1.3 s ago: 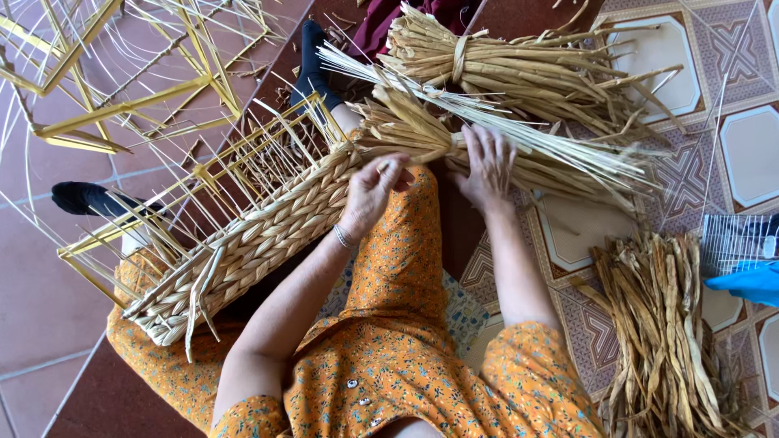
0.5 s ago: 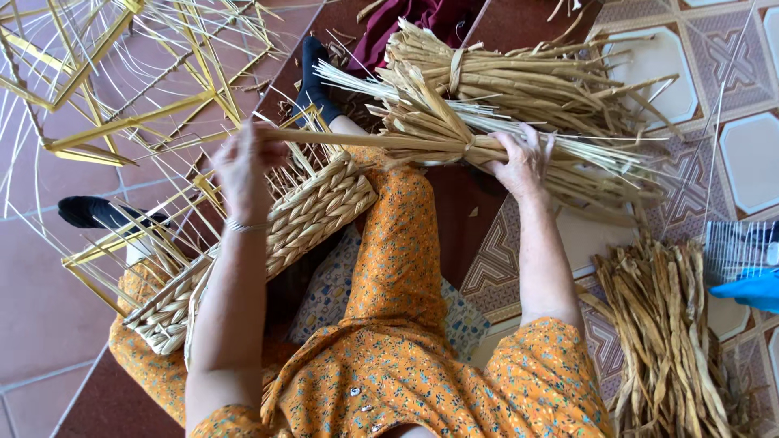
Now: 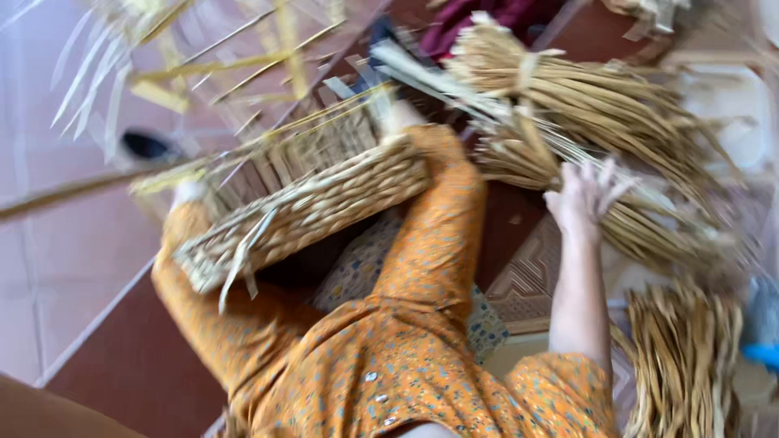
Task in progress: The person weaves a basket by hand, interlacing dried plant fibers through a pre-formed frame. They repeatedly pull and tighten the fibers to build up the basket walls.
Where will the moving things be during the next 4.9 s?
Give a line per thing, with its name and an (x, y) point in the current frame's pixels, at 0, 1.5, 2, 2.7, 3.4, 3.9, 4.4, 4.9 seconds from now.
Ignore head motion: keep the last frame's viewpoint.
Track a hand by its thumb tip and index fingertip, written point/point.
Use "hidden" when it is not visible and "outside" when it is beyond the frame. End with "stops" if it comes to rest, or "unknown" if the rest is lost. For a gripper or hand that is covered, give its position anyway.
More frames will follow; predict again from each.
partly woven basket on yellow frame: (290, 195) (269, 193) (247, 204) (275, 192) (278, 193) (262, 201) (287, 193) (284, 196)
tied bundle of dried fibers: (578, 195) (557, 179) stops
long dried fiber strand: (79, 189) (130, 291) (105, 309) (175, 330) (222, 290) (82, 255) (125, 240) (154, 257)
left hand: outside/(10, 240) (271, 235)/(250, 225) (210, 225)/(206, 212) (257, 217)/(254, 218) (226, 248)/(214, 234) (205, 236)/(197, 223) (240, 193)/(238, 199) (213, 247)/(187, 229)
right hand: (547, 192)/(562, 166) (275, 186)/(269, 166) (264, 216)/(254, 205) (268, 199)/(259, 196) (260, 198)/(261, 186) (261, 223)/(244, 211) (257, 209)/(242, 204) (251, 222)/(246, 221)

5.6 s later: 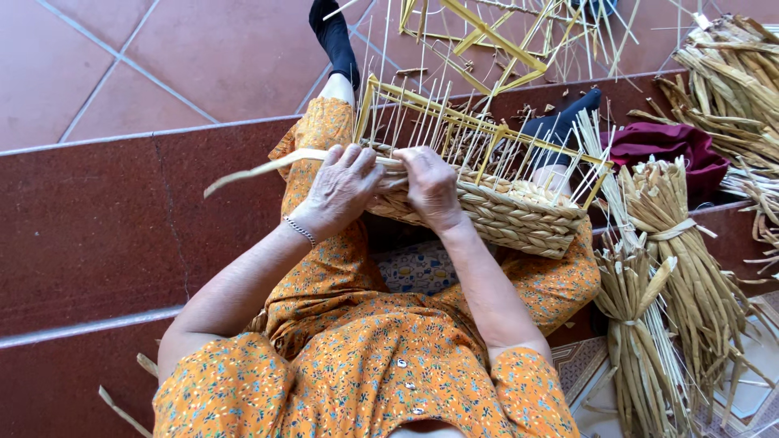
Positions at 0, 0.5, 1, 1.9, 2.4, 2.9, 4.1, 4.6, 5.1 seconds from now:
partly woven basket on yellow frame: (472, 180) (474, 182) (479, 185) (471, 169) (442, 167) (487, 166) stops
tied bundle of dried fibers: (638, 335) (638, 335) (638, 335) (638, 335) (651, 341) (683, 333) (585, 229) (601, 235) (560, 239)
long dried fiber strand: (310, 155) (292, 158) (307, 184) (344, 183) (345, 170) (371, 178) stops
left hand: (375, 189)/(376, 175) (359, 141)/(351, 126) (393, 153)/(388, 154) (374, 147)/(362, 148) (347, 143)/(334, 141) (462, 209)/(469, 206) (510, 155)/(560, 176) (499, 178)/(520, 214) (478, 194)/(482, 215)
right hand: (404, 157)/(398, 150) (405, 167)/(403, 161) (412, 163)/(411, 155) (431, 156)/(435, 136) (632, 277)/(664, 281) (732, 345)/(729, 352) (540, 277)/(601, 210) (546, 252)/(610, 234) (492, 243)/(550, 208)

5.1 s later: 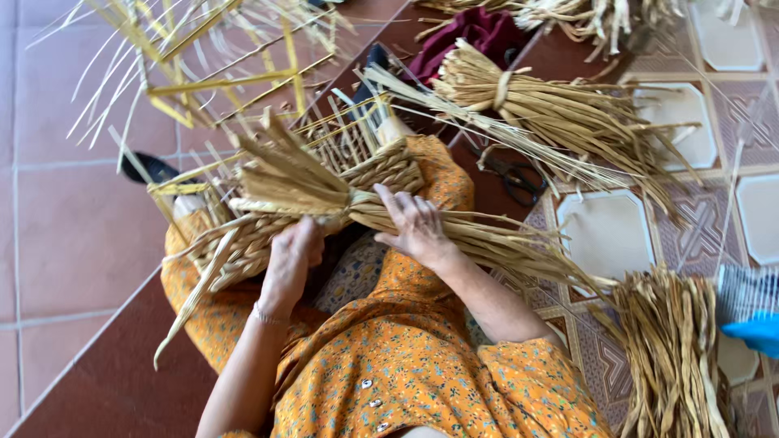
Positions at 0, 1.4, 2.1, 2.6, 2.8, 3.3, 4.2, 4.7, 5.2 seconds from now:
partly woven basket on yellow frame: (286, 201) (286, 201) (286, 201) (286, 201) (286, 201) (286, 201) (286, 201) (286, 201) (256, 205)
tied bundle of dried fibers: (377, 209) (385, 213) (536, 168) (547, 218) (531, 198) stops
long dried fiber strand: (197, 292) (197, 292) (197, 292) (197, 292) (197, 292) (197, 292) (197, 292) (197, 292) (97, 356)
long dried fiber strand: hidden hidden hidden hidden hidden (484, 215) (265, 271) (165, 303) (75, 333)
left hand: (310, 226)/(336, 233) (295, 232)/(277, 246) (346, 281)/(346, 262) (350, 279)/(350, 266) (354, 280)/(354, 267) (357, 254)/(359, 243) (104, 280)/(121, 262) unknown
right hand: (376, 241)/(381, 183) (372, 239)/(376, 193) (527, 194)/(525, 158) (516, 201)/(536, 183) (487, 192)/(495, 188) (445, 187)/(446, 180) (450, 166)/(454, 162) (244, 227)/(232, 216) (214, 242)/(210, 238)

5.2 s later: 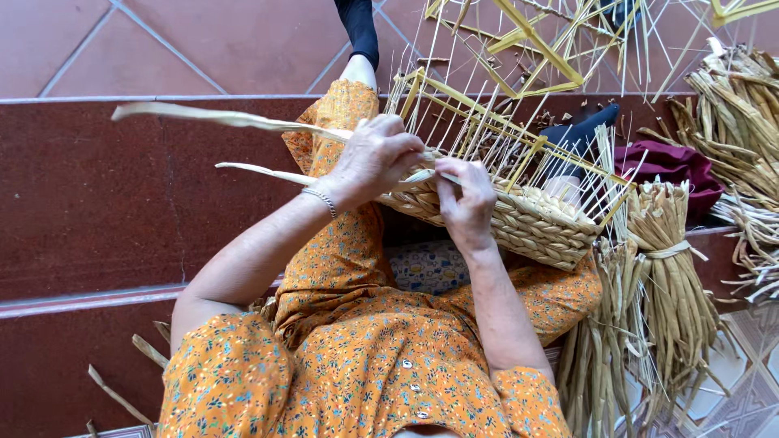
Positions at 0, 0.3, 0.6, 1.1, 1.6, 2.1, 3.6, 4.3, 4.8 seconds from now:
long dried fiber strand: (298, 179) (302, 173) (304, 176) (294, 120) (295, 137) (282, 159) (337, 195) (363, 193) (342, 188)
long dried fiber strand: (274, 124) (303, 111) (293, 103) (240, 72) (281, 63) (318, 117) (420, 52) (442, 79) (382, 92)
left hand: (420, 159)/(418, 150) (427, 163)/(418, 155) (423, 173)/(418, 158) (381, 144)/(385, 133) (420, 124)/(411, 125) (396, 158)/(396, 119) (393, 150)/(401, 143) (372, 135)/(382, 122) (334, 109)/(338, 108)
right hand: (435, 170)/(441, 167) (437, 165)/(443, 163) (438, 147)/(445, 135) (424, 169)/(421, 151) (430, 157)/(425, 149) (415, 159)/(412, 153) (413, 146)/(426, 134) (413, 151)/(418, 130) (399, 150)/(401, 135)

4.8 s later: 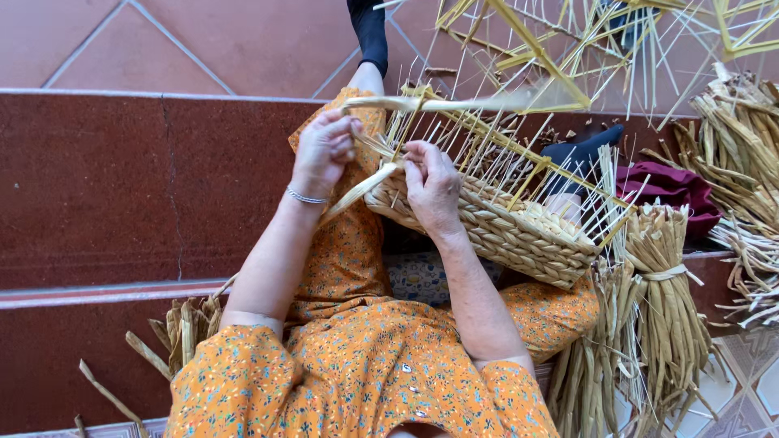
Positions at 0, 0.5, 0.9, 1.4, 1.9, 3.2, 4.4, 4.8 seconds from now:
partly woven basket on yellow frame: (497, 201) (495, 198) (497, 200) (495, 202) (487, 202) (546, 241) (566, 251) (541, 233)
long dried fiber strand: (351, 197) (337, 198) (330, 205) (286, 109) (414, 99) (516, 171) (475, 225) (427, 238)
long dried fiber strand: (396, 103) (267, 83) (269, 109) (235, 85) (331, 81) (419, 308) (459, 384) (428, 363)
left hand: (346, 117)/(350, 116) (258, 81)/(280, 92) (319, 126)/(324, 144) (384, 126)/(376, 118) (347, 153)/(339, 135) (571, 266)/(587, 253) (599, 318)/(609, 308) (519, 270)/(538, 267)
right hand: (408, 163)/(412, 148) (403, 159)/(411, 145) (405, 156)/(412, 142) (397, 156)/(412, 150) (480, 152)/(502, 153) (636, 294)/(649, 283) (628, 288)/(636, 288) (623, 275)/(627, 280)

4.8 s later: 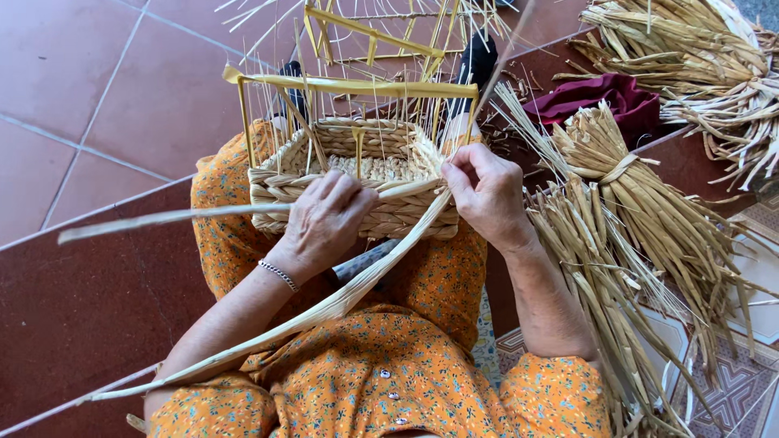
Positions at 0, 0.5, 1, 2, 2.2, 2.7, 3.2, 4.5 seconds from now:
long dried fiber strand: (250, 209) (257, 222) (261, 245) (361, 223) (375, 216) (301, 99) (261, 132) (219, 215)
long dried fiber strand: (310, 316) (264, 282) (258, 178) (245, 212) (239, 181) (227, 195) (221, 302) (264, 100)
left hand: (365, 205)/(374, 194) (386, 209)/(387, 190) (413, 157)/(402, 147) (343, 202)/(329, 186) (351, 243)/(342, 213) (375, 177)/(372, 173) (399, 214)/(398, 203) (353, 183)/(355, 169)
right hand: (444, 164)/(450, 167) (433, 180)/(429, 163) (440, 180)/(434, 169) (419, 167)/(429, 166) (410, 165)/(408, 156) (407, 179)/(405, 166) (405, 174)/(402, 166) (383, 171)/(389, 159)

